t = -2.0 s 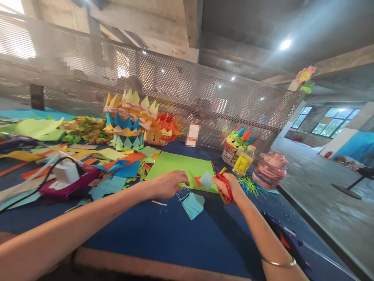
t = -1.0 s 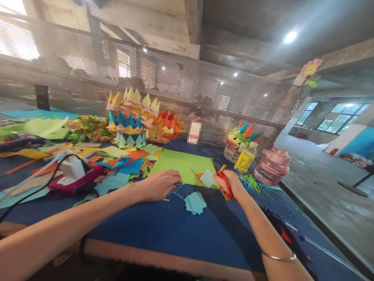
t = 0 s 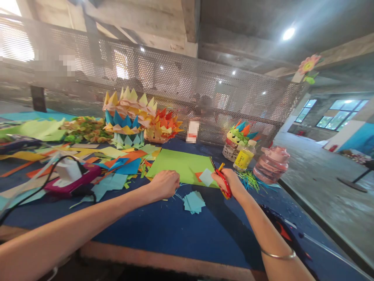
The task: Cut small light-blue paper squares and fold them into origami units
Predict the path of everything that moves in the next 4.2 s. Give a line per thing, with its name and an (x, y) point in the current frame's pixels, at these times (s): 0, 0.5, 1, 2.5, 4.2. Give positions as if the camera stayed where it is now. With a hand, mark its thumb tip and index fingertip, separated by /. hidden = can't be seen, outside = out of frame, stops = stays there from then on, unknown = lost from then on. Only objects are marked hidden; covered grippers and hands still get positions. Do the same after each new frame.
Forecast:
bunch of thin light-blue paper trimmings: (176, 190) (175, 193) (163, 190) hidden (123, 166)
left hand: (175, 184)/(176, 187) (177, 195)/(176, 193) (162, 193)/(166, 187) (140, 181)/(152, 186) (171, 191)/(163, 196)

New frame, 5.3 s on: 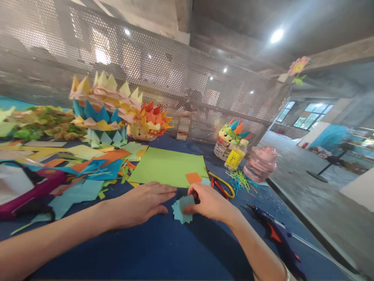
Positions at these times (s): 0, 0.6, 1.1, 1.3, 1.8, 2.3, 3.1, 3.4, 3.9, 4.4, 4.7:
light-blue origami paper square: hidden hidden hidden hidden hidden (178, 205) (180, 202) (169, 200) (164, 194) (169, 197) (168, 196)
left hand: (167, 208)/(178, 196) (170, 240)/(189, 206) unknown
right hand: (185, 212)/(190, 197) (189, 148)/(186, 142) (191, 133)/(184, 124) (190, 138)/(182, 129) (192, 136)/(189, 133) (182, 195)/(187, 192) (186, 192)/(186, 192) (176, 197)/(178, 190) (175, 203)/(170, 198) (175, 196)/(181, 203) (174, 196)/(179, 197)

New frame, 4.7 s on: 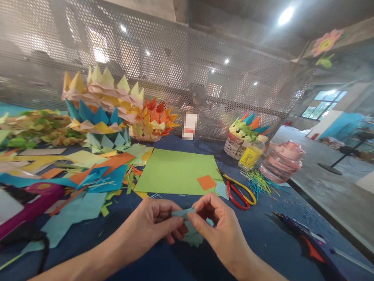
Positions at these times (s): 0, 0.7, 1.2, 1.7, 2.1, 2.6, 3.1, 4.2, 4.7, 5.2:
left hand: (189, 218)/(188, 226) (188, 221)/(181, 230) (186, 223)/(180, 231) (184, 215)/(173, 225) (181, 216)/(167, 226) (178, 215)/(166, 224) (179, 210)/(167, 221) (180, 214)/(183, 212) (182, 221)/(184, 206) (178, 221)/(182, 204)
right hand: (190, 214)/(196, 214) (189, 214)/(196, 228) (186, 222)/(194, 232) (189, 218)/(196, 226) (191, 215)/(195, 227) (190, 217)/(196, 227) (193, 210)/(194, 219) (196, 211)/(190, 216) (190, 228)/(177, 222) (187, 228)/(184, 225)

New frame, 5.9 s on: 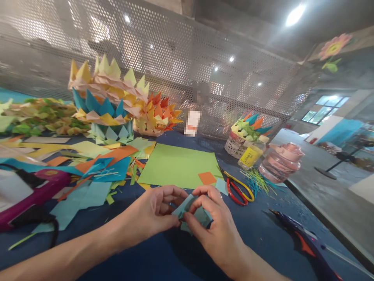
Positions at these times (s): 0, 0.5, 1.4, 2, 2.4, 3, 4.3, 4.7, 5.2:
light-blue origami paper square: (183, 208) (186, 205) (188, 199) (188, 198) (189, 198) (187, 197) (187, 203) (189, 200) (189, 199)
left hand: (183, 220)/(190, 200) (187, 216)/(192, 201) (190, 211)/(190, 207) (189, 206)/(187, 212) (189, 202)/(184, 213) (185, 196)/(185, 205) (188, 210)/(187, 216) (187, 207)/(185, 217) (188, 207)/(185, 217)
right hand: (190, 214)/(191, 215) (192, 212)/(196, 219) (191, 208)/(198, 194) (190, 206)/(197, 193) (190, 205)/(199, 189) (187, 213)/(193, 191) (188, 208)/(196, 192) stops

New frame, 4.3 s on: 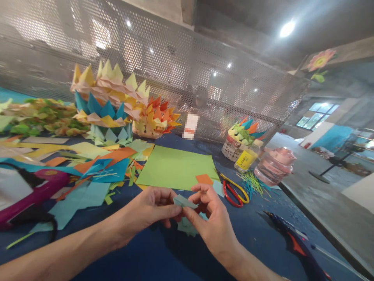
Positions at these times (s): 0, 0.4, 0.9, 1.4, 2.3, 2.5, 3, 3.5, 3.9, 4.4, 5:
left hand: (185, 208)/(184, 215) (184, 206)/(182, 216) (185, 206)/(182, 216) (184, 209)/(178, 219) (185, 207)/(180, 216) (184, 202)/(178, 214) (184, 206)/(175, 221) (184, 212)/(181, 225) (178, 189)/(177, 200) (182, 197)/(179, 203) (183, 208)/(179, 208)
right hand: (185, 207)/(193, 192) (186, 205)/(193, 190) (186, 205)/(193, 193) (186, 207)/(192, 195) (185, 206)/(186, 216) (181, 211)/(185, 220) (183, 207)/(187, 215) (185, 204)/(187, 214) (192, 205)/(192, 188) (187, 209)/(184, 210) (186, 207)/(191, 213)

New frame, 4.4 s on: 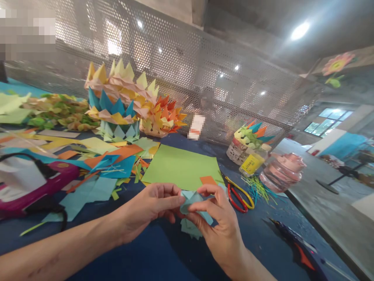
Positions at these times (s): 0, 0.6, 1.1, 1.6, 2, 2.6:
light-blue origami paper square: (191, 202) (190, 202) (192, 202) (191, 201) (189, 205) (185, 211)
left hand: (188, 199)/(184, 204) (189, 210)/(184, 210) (190, 208)/(183, 217) (190, 206)/(181, 214) (185, 210)/(178, 217) (185, 198)/(181, 207)
right hand: (192, 212)/(189, 212) (191, 210)/(196, 216) (192, 208)/(197, 217) (192, 208)/(200, 205) (191, 210)/(196, 199) (193, 210)/(194, 211)

